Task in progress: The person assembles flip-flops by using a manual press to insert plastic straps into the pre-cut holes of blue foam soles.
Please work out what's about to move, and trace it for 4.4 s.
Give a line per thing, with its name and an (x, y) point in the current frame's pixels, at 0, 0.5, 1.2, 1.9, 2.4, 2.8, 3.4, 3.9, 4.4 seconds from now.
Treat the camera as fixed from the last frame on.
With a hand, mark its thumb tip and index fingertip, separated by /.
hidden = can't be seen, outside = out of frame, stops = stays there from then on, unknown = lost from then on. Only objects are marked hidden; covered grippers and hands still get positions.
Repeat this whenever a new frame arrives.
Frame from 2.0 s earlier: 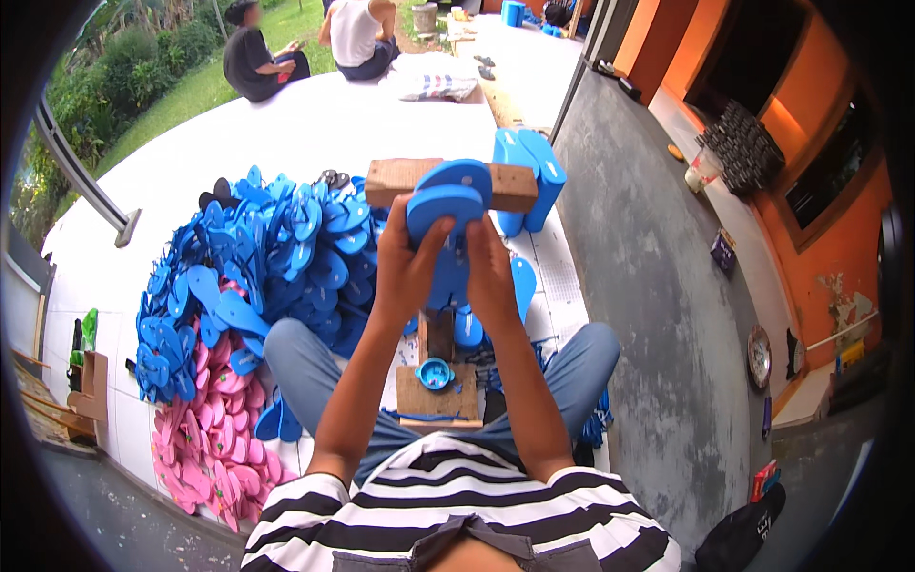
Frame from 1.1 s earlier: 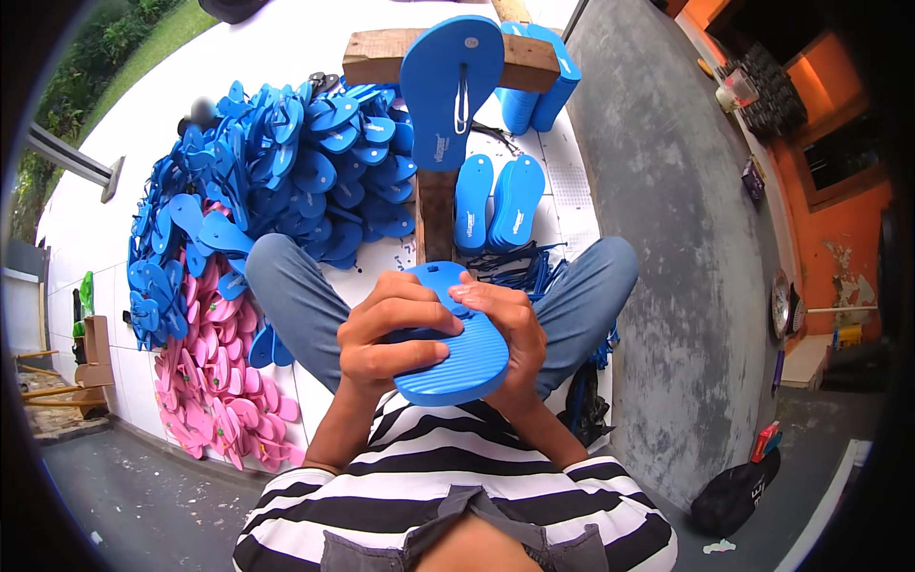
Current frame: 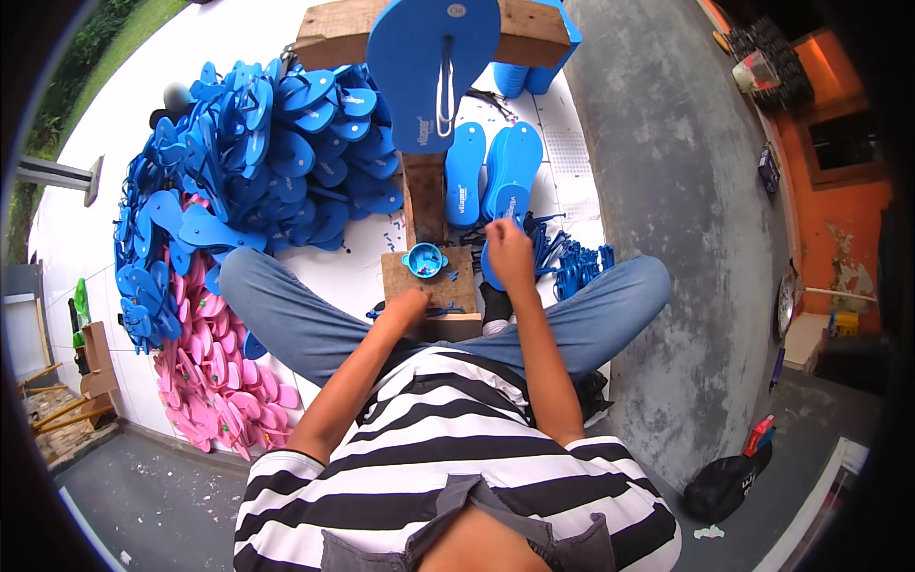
blue flip-flop with strap: (505, 233) (503, 273) stops
blue foam flip-flop sole: (430, 64) (430, 64) (430, 64) (437, 68) (446, 98) (457, 278) (422, 191) (488, 205) (473, 176)
blue plastic strap: (433, 310) (439, 296) (471, 230) (500, 144) (452, 157) (460, 373) (445, 335) (482, 273) hidden
left hand: (425, 306)/(428, 298) (429, 297)/(423, 295) (445, 245)/(451, 238) (439, 10)/outside (445, 69)/(440, 52) (463, 296)/(454, 263) (420, 204)/(408, 161) (408, 220)/(400, 177) (442, 179)/(418, 143)
right hand: (489, 227)/(493, 227) (449, 302)/(454, 298) (472, 176)/(464, 151) (465, 114)/(469, 104) (465, 77)/(454, 51) (463, 290)/(469, 249) (455, 225)/(416, 251) (475, 213)/(503, 177) (455, 190)/(497, 146)

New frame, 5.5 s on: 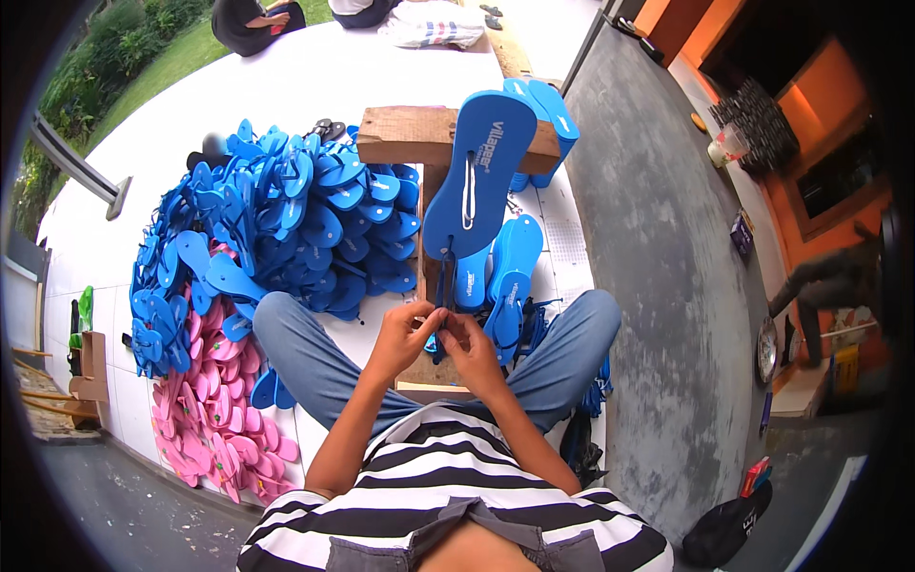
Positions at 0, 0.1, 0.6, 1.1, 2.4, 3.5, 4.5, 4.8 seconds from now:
blue foam flip-flop sole: (476, 174) (476, 174) (476, 174) (476, 174) (486, 197) (451, 326) (433, 332) (442, 290)
blue plastic strap: (445, 289) (446, 295) (443, 276) (442, 266) (474, 248) hidden (447, 397) (440, 391)
left hand: (443, 314)/(442, 320) (443, 327)/(445, 327) (416, 270)/(409, 267) (438, 225)/(440, 225) (478, 177)/(471, 162) (451, 297)/(440, 305) (428, 306)/(418, 300) (458, 317)/(433, 292)
right hand: (442, 333)/(444, 318) (456, 337)/(458, 326) (513, 292)/(516, 278) (488, 238)/(475, 232) (503, 219)/(535, 197) (436, 325)/(478, 288) (440, 361)/(447, 353) (473, 299)/(469, 268)

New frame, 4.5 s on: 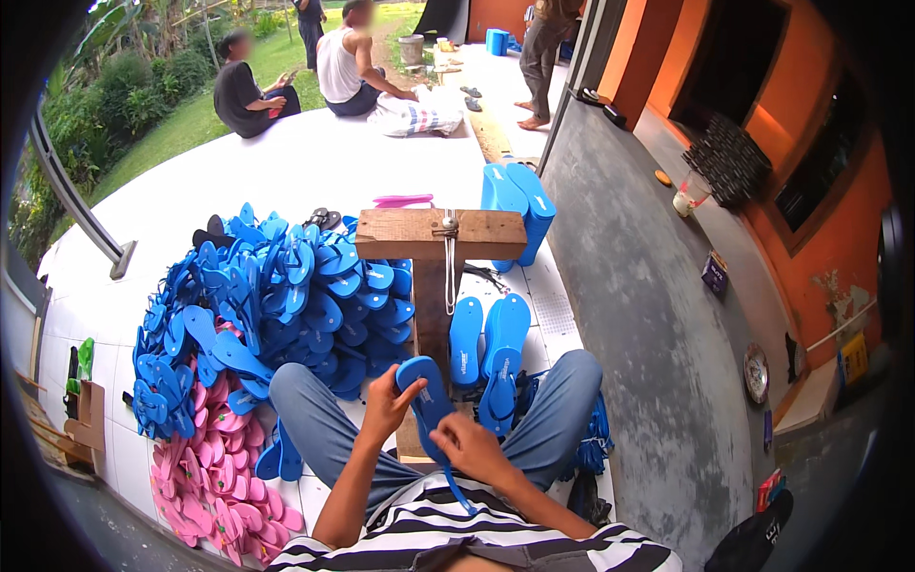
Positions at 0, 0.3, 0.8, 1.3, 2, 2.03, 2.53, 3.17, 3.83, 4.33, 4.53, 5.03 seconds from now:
blue foam flip-flop sole: (430, 406) (434, 366) (436, 334) (443, 275) (434, 262) (434, 262) (434, 262) (434, 262) (432, 264) (437, 290) (439, 300) (445, 468)
blue plastic strap: (448, 465) (439, 458) (421, 441) (393, 415) (407, 345) (408, 343) (429, 348) (447, 306) (439, 307) hidden hidden hidden
left hand: (425, 383)/(416, 378) (449, 388)/(425, 367) (454, 350)/(416, 322) (453, 280)/(417, 232) (402, 360)/(414, 351) (404, 366)/(418, 357) (463, 381)/(466, 371) (410, 312)/(405, 286) (440, 226)/(427, 212) (432, 259)/(431, 243) (434, 272)/(432, 256) (452, 489)/(436, 482)
right hand: (438, 432)/(445, 424) (463, 373)/(457, 346) (462, 335)/(472, 318) (466, 311)/(475, 306) (416, 365)/(440, 340) (412, 377)/(429, 354) (491, 358)/(482, 358) (486, 302)/(466, 333) (461, 285)/(460, 317) (481, 262)/(467, 245) (478, 266)/(450, 257) (440, 464)/(449, 438)

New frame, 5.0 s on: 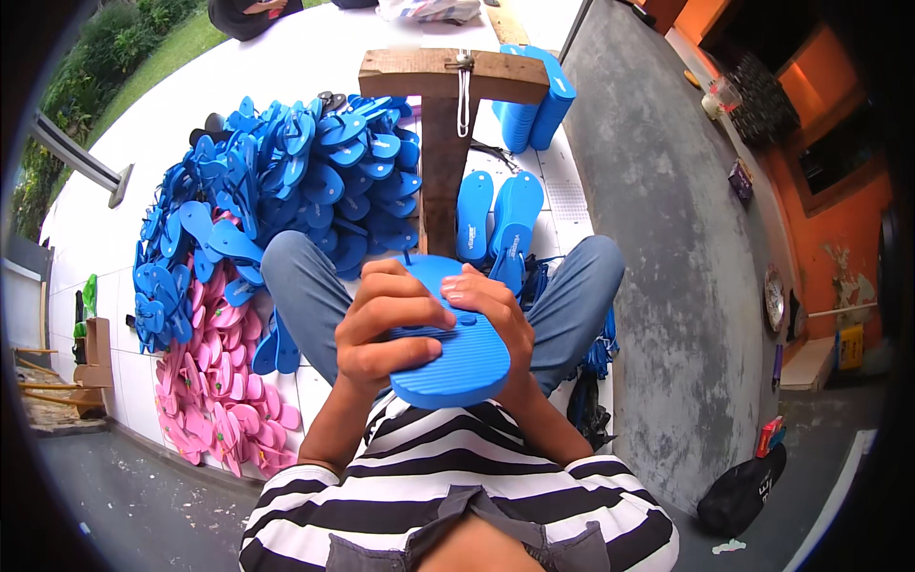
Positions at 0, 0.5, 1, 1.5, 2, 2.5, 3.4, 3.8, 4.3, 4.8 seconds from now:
blue flip-flop with strap: (509, 260) (509, 260) (509, 260) (507, 265) (505, 263) (486, 254) (410, 266) (383, 259) (381, 227) (362, 221)
blue foam flip-flop sole: (448, 332) (436, 316) (406, 283) (396, 243) (420, 260) (379, 237) (389, 224) (387, 229) (406, 230) (384, 218)
blue plastic strap: hidden hidden (417, 301) (411, 230) (421, 246) (380, 225) (395, 222) (390, 243) (406, 232) (386, 221)
left hand: (454, 355)/(436, 341) (447, 334)/(419, 310) (410, 289)/(397, 272) (358, 273)/(354, 256) (428, 303)/(423, 282) (395, 282)/(393, 256) (372, 281)/(396, 274) (387, 299)/(406, 295) (410, 294)/(411, 292) (392, 287)/(380, 267)
right hand: (442, 327)/(454, 291) (443, 315)/(446, 286) (428, 299)/(427, 262) (485, 282)/(535, 288) (476, 298)/(519, 294) (484, 289)/(514, 280) (429, 304)/(449, 267) (467, 269)/(444, 263) (441, 268)/(432, 280) (409, 257)/(412, 256)

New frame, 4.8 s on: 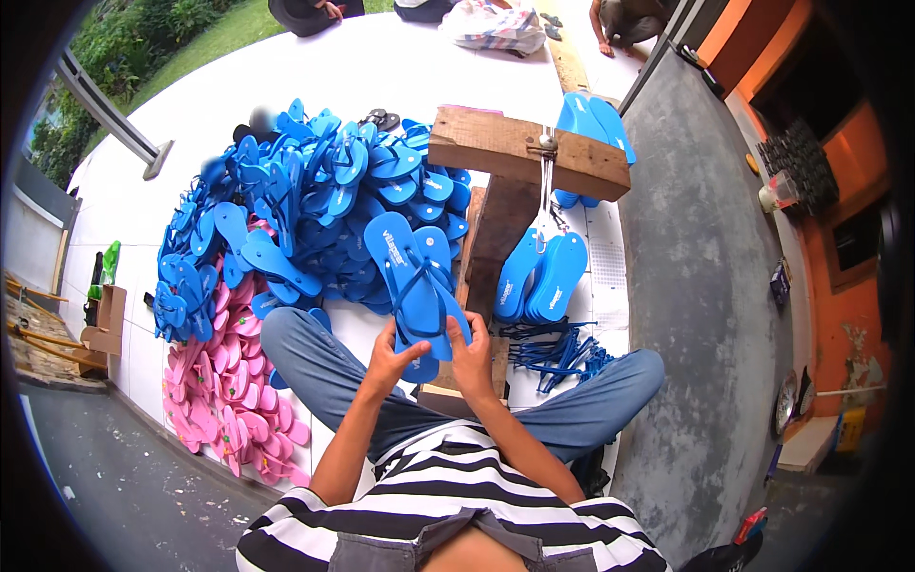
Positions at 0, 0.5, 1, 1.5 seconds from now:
blue flip-flop with strap: (412, 285) (303, 169) (295, 198) (295, 198)
blue foam flip-flop sole: (433, 279) (310, 179) (301, 203) (301, 203)
blue foam flip-flop sole: (518, 273) (518, 273) (519, 259) (526, 301)
left hand: (429, 344)/(418, 317) (315, 197)/(309, 196) (369, 263)/(366, 254) (504, 304)/(497, 266)
right hand: (451, 317)/(452, 313) (487, 314)/(486, 312) (498, 285)/(519, 285) (515, 336)/(525, 321)

